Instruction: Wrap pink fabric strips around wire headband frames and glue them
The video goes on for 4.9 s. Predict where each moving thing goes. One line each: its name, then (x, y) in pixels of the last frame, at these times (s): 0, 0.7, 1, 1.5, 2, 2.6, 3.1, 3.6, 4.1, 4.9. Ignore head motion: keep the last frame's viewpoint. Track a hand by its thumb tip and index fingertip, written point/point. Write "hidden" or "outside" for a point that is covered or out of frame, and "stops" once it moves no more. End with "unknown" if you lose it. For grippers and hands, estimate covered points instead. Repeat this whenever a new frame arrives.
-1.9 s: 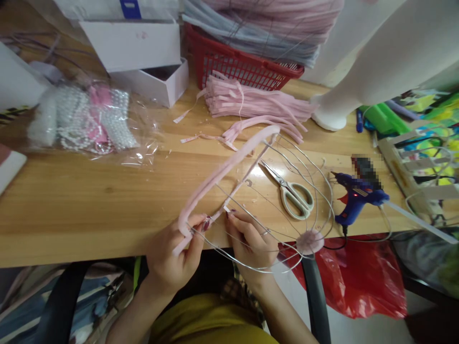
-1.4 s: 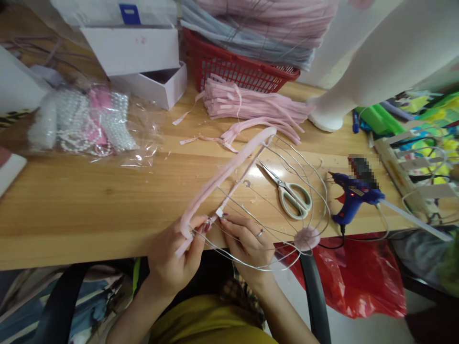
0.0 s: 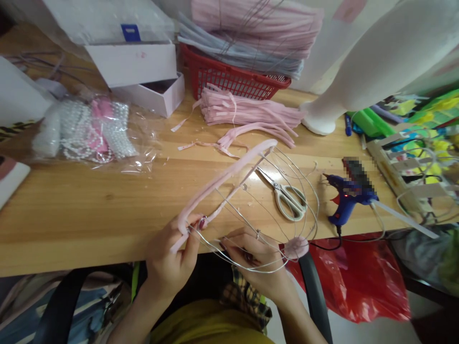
wire headband frame with pink wrapped rim: (245, 207) (241, 187) (194, 154) (183, 143) (134, 122) (145, 136) (159, 146) (167, 148) (161, 151) (157, 152)
small white paper scrap: (236, 252) (258, 317) (259, 218) (262, 196) stops
left hand: (195, 224)/(200, 222) (198, 197)/(199, 198) (173, 183)/(171, 183) (171, 174)/(166, 177) (133, 167)/(130, 165) (144, 178)/(137, 178) (154, 186)/(149, 186) (160, 183)/(155, 184) (156, 182)/(152, 188) (153, 184)/(148, 188)
right hand: (228, 244)/(223, 251) (257, 309)/(260, 327) (265, 215)/(261, 220) (202, 205)/(216, 200) (332, 170)/(320, 186) (300, 190)/(322, 167) (279, 206)/(295, 185) (274, 193)/(283, 179) (337, 164)/(308, 145) (341, 213)/(324, 174)

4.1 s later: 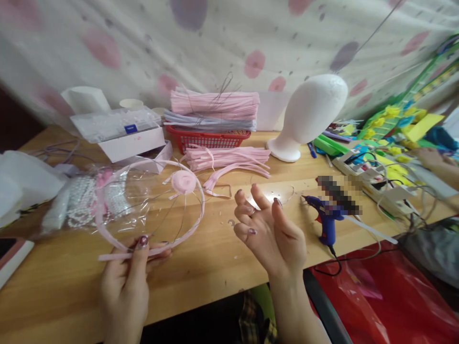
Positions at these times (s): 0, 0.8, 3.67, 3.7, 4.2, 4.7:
wire headband frame with pink wrapped rim: (151, 206) (148, 208) (202, 240) (201, 241) (200, 246) (204, 252)
left hand: (147, 236)/(144, 241) (144, 238)/(140, 243) (119, 207)/(135, 182) (119, 207)/(135, 182) (174, 187)/(191, 186) (183, 210)/(191, 195)
right hand: (274, 200)/(255, 187) (267, 241)/(264, 210) (257, 175)/(251, 198) (256, 177)/(250, 200) (249, 181)/(245, 202) (251, 183)/(245, 205)

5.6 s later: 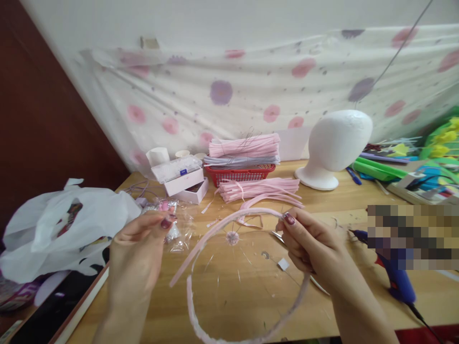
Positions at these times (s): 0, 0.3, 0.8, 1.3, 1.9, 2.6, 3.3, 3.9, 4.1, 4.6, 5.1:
wire headband frame with pink wrapped rim: (244, 269) (249, 268) (252, 273) (261, 275) (256, 269) (250, 251) (248, 275) (244, 271) (242, 275) (245, 277) (247, 276)
right hand: (285, 214)/(282, 233) (292, 215)/(284, 233) (290, 216)/(283, 236) (294, 218)/(286, 235) (285, 220)/(280, 238) (267, 219)/(258, 219) (274, 221)/(266, 225) (270, 224)/(262, 227) (269, 224)/(262, 229) (271, 225)/(268, 228) (270, 232)/(268, 235)

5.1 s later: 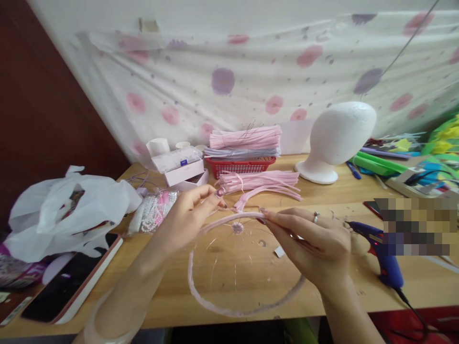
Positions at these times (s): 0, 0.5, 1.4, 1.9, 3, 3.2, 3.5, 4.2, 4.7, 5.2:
wire headband frame with pink wrapped rim: (245, 258) (249, 255) (241, 264) (239, 271) (245, 266) (243, 265) (245, 263) (247, 261) (247, 256) (241, 258)
left hand: (222, 191)/(221, 208) (230, 210)/(233, 206) (233, 219)/(235, 207) (231, 215)/(246, 214) (219, 220)/(228, 193) (225, 224)/(234, 192) (231, 227)/(237, 187) (247, 228)/(248, 188) (242, 224)/(237, 215) (247, 208)/(251, 220)
right hand: (268, 218)/(266, 221) (271, 212)/(271, 214) (258, 219)/(256, 222) (254, 222)/(252, 226) (262, 218)/(259, 221) (262, 217)/(259, 218) (261, 217)/(258, 218) (264, 215)/(263, 216) (276, 215)/(273, 217) (275, 221)/(274, 223)

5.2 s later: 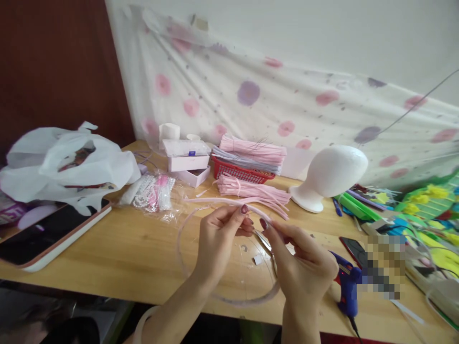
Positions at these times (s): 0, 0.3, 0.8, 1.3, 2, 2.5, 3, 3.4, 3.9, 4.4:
wire headband frame with pink wrapped rim: (231, 248) (238, 238) (251, 230) (244, 231) (228, 241) (227, 249) (232, 256) (231, 249) (227, 235) (238, 240)
left hand: (250, 205)/(248, 218) (245, 213)/(246, 231) (184, 210)/(183, 209) (210, 188)/(217, 179) (232, 201)/(241, 207) (228, 206)/(243, 210) (223, 210)/(248, 210) (217, 205)/(236, 204) (205, 203)/(215, 202) (220, 205)/(216, 205)
right hand: (268, 225)/(266, 227) (272, 219)/(273, 221) (283, 211)/(285, 212) (276, 214)/(279, 215) (259, 224)/(256, 222) (254, 219)/(253, 216) (260, 218)/(256, 215) (267, 214)/(262, 213) (265, 213)/(259, 215) (269, 211)/(262, 205)

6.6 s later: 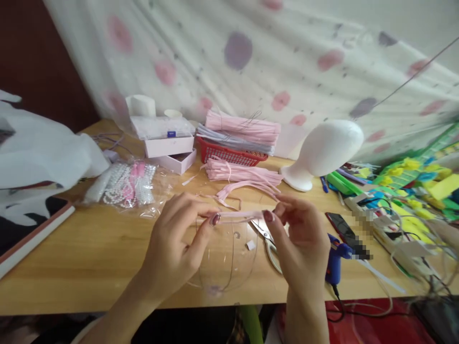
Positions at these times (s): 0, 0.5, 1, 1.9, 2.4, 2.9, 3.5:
wire headband frame with pink wrapped rim: (226, 244) (217, 276) (232, 256) (227, 241) (233, 227) (233, 221) (210, 238)
left hand: (208, 216)/(217, 220) (208, 227)/(215, 237) (238, 214)/(236, 218) (230, 196)/(224, 200) (230, 189)/(223, 192) (232, 188)/(229, 194) (222, 197)/(222, 206)
right hand: (265, 211)/(267, 203) (256, 226)/(264, 230) (249, 202)/(258, 214) (259, 222)/(251, 217) unknown

